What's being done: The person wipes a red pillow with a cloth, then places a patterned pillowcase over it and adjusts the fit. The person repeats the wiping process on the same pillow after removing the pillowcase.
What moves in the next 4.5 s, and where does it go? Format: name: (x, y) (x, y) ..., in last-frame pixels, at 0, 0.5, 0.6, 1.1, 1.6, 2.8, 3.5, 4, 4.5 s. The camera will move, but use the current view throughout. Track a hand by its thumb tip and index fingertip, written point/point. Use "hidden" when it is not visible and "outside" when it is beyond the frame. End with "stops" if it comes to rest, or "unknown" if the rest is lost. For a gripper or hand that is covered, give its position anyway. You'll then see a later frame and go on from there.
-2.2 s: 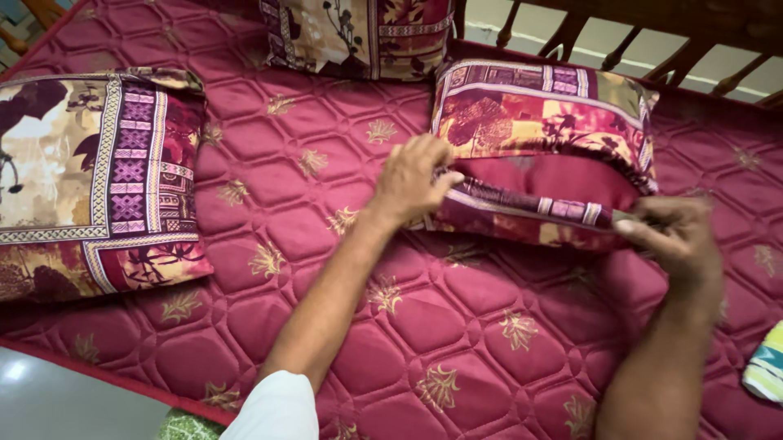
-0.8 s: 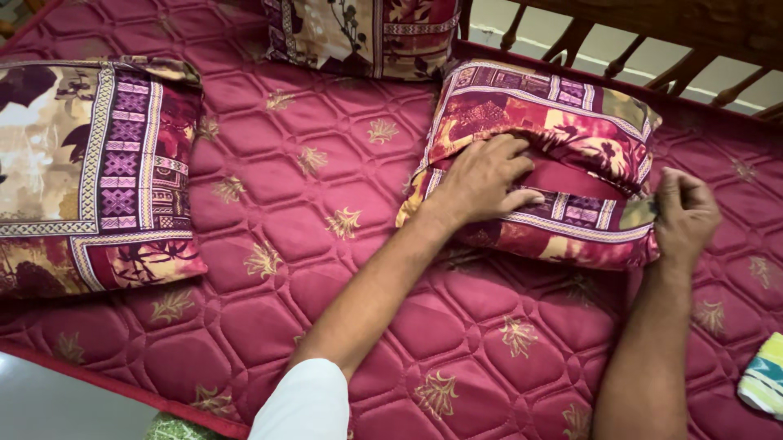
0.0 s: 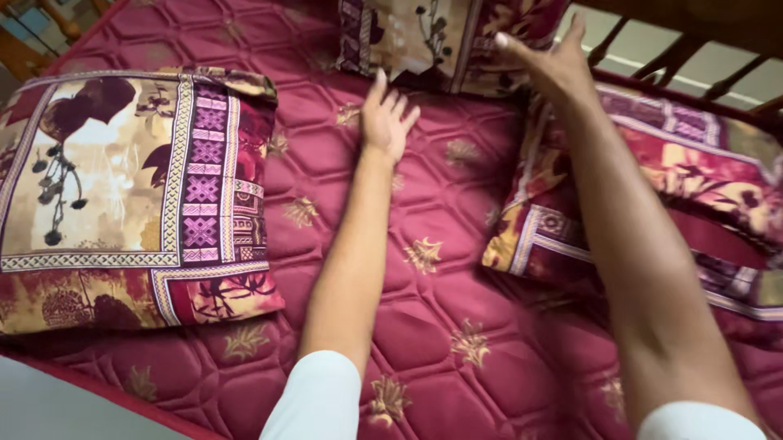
pillow in patterned cover: (667, 202) (667, 202) (667, 202) (667, 202) (639, 210) (571, 68) (567, 64) (621, 69) (621, 69)
pillow in patterned cover: (440, 43) (431, 53) (401, 52) (362, 37) stops
patterned pillowcase: (137, 202) (137, 202) (137, 202) (137, 202) (137, 202) (137, 202) (137, 202) (137, 202) (146, 183)
left hand: (388, 84)/(379, 78) (387, 81)/(379, 72) (389, 79)/(367, 70) (394, 79)/(374, 69) (496, 198)/(531, 133) (487, 147)/(470, 83) (488, 156)/(470, 91) (418, 87)/(373, 80) (249, 114)/(247, 112)
right hand: (503, 47)/(585, 15) (495, 36)/(496, 40) (473, 42)/(474, 37) (427, 98)/(442, 45) (728, 208)/(736, 178) (606, 105)/(628, 104) (580, 128)/(668, 96) (559, 123)/(639, 83) (385, 145)/(411, 98)

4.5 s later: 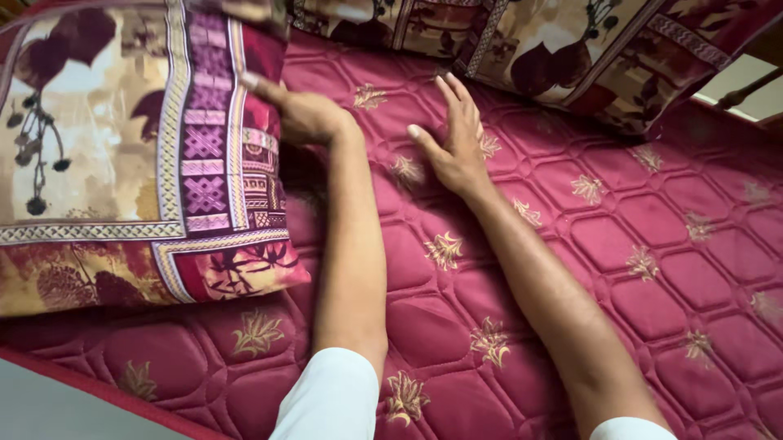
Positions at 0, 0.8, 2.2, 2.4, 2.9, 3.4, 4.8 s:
pillow in patterned cover: (599, 59) (599, 59) (599, 59) (599, 59) (599, 59) (599, 59) outside
patterned pillowcase: (141, 153) (749, 176) (695, 297) (714, 304) (762, 307) (750, 301) (729, 311)
left hand: (263, 79)/(255, 77) (593, 222)/(598, 229) (495, 135)/(494, 151) (515, 137)/(496, 159) (606, 174)/(598, 156) (581, 168)/(575, 148) (781, 194)/(762, 156)
right hand: (415, 126)/(446, 76) outside (753, 307)/(725, 284) (751, 333)/(722, 296) (749, 300)/(741, 263) (760, 299)/(772, 256) outside

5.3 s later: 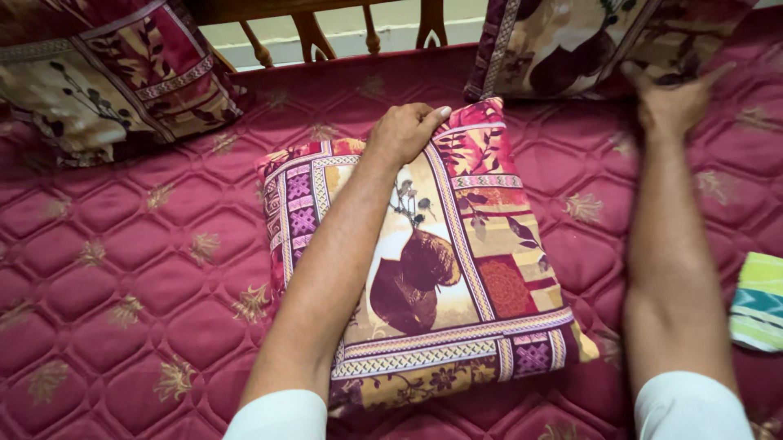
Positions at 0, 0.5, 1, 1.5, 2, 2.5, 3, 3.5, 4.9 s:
pillow in patterned cover: (599, 46) (653, 54) (632, 75) (738, 72) stops
patterned pillowcase: (422, 251) (415, 262) (418, 261) (398, 268) (410, 235) (407, 224) (405, 211) (402, 213) (399, 236)
left hand: (447, 110)/(434, 115) (442, 114)/(431, 119) (442, 115)/(433, 121) (423, 146)/(411, 154) (327, 253)/(323, 242) (257, 302)/(274, 256) (321, 265)/(315, 248) (266, 252)/(270, 237) (296, 268)/(255, 250)
right hand: (634, 77)/(715, 56) (717, 49)/(737, 57) (719, 44)/(710, 45) (544, 156)/(599, 127) (506, 239)/(505, 219) (524, 236)/(523, 220) (533, 233)/(530, 223) (540, 268)/(529, 210) (428, 350)/(431, 347)

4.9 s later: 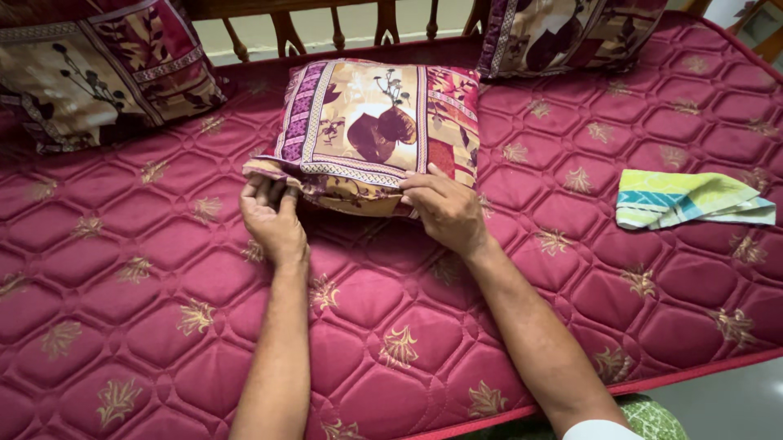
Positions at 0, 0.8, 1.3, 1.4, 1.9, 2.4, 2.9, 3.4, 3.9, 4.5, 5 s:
patterned pillowcase: (377, 134) (376, 142) (376, 139) (394, 124) (387, 133) (402, 147) (392, 155) (379, 148) (611, 110) (631, 82) (631, 82)
red pillow: hidden (304, 195) (317, 199) (329, 184) (307, 178) (314, 182) (303, 201) (278, 194) (347, 166) (343, 172) (314, 160)
yellow and teal striped cloth: (688, 199) (688, 199) (688, 199) (688, 199) (688, 199) (688, 199) (688, 199) (688, 199) (688, 199) (641, 183) (346, 164)
left hand: (295, 186)/(262, 173) (362, 208)/(375, 201) (352, 217)/(352, 212) (332, 222)/(335, 222) (287, 225)/(297, 222) (269, 174)/(294, 164) (280, 167)/(288, 166) (279, 149)/(289, 145) (264, 156)/(279, 161) (254, 154)/(277, 152) (277, 149)/(291, 143)
right hand: (405, 196)/(408, 193) (409, 181)/(403, 189) (421, 170)/(414, 178) (479, 139)/(470, 144) (460, 134)/(444, 148) (473, 150)/(461, 156) (468, 111)/(456, 131) (481, 81)/(483, 107) (661, 78)/(694, 87) (625, 188)/(665, 183) (382, 184)/(388, 113)

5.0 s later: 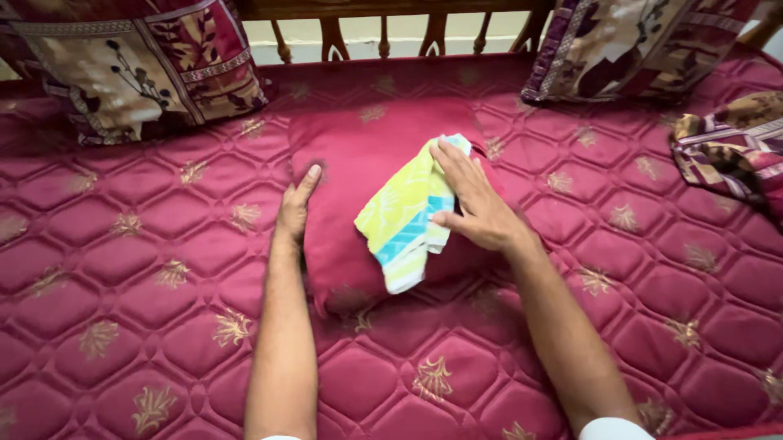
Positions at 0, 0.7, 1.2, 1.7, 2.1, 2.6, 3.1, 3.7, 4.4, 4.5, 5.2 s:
red pillow: (367, 196) (402, 178) (402, 178) (402, 178) (408, 195) (392, 184) (375, 194) (339, 170) (381, 193) (377, 195) (421, 161)
yellow and teal striped cloth: (410, 210) (426, 203) (440, 164) (433, 198) (427, 191) (446, 180) (419, 187) (417, 145) (463, 164) (421, 192) (453, 168)
left hand: (315, 169)/(328, 162) (385, 252)/(407, 207) (352, 167)/(378, 164) (381, 190)/(357, 142) (342, 180)/(289, 162) (353, 208)/(304, 133) (326, 241)/(334, 159) (370, 184)/(299, 184) (341, 192)/(329, 160) (325, 183)/(330, 165) (416, 209)/(378, 172)
right hand: (429, 219)/(440, 144) (467, 222)/(457, 171) (506, 183)/(491, 175) (470, 172)/(518, 119) (403, 210)/(400, 175) (423, 202)/(425, 169) (442, 206)/(415, 175) (455, 158)/(448, 124) (479, 155)/(481, 141) (430, 183)/(424, 172) (472, 171)/(460, 149)

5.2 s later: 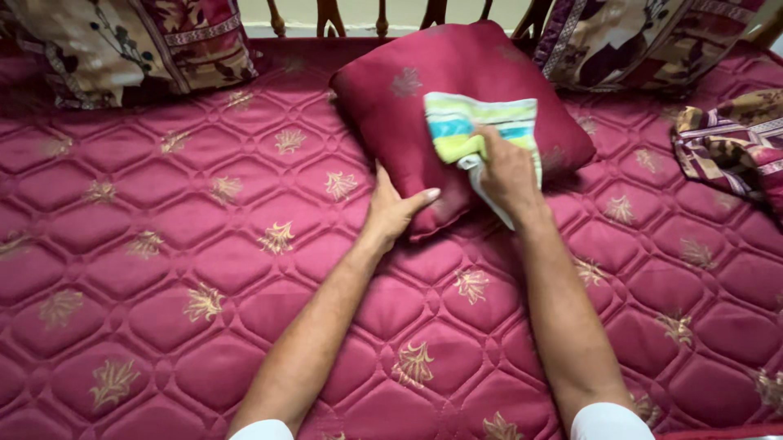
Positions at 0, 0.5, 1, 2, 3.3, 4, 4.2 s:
red pillow: (453, 122) (392, 164) (411, 141) (404, 171) (420, 132) (412, 154) (405, 152)
yellow and teal striped cloth: (480, 137) (445, 150) (499, 131) (443, 147) (403, 169) (441, 152) (502, 133)
left hand: (428, 187)/(390, 148) (287, 132)/(281, 132) (365, 153)/(330, 137) (357, 172)/(297, 118) (352, 154)/(334, 123) (347, 161)/(331, 127) (346, 158)/(332, 125)
right hand: (486, 152)/(476, 128) (455, 170)/(435, 145) (496, 144)/(488, 123) (455, 160)/(451, 127) (418, 195)/(397, 167) (435, 188)/(422, 147) (485, 146)/(487, 107)

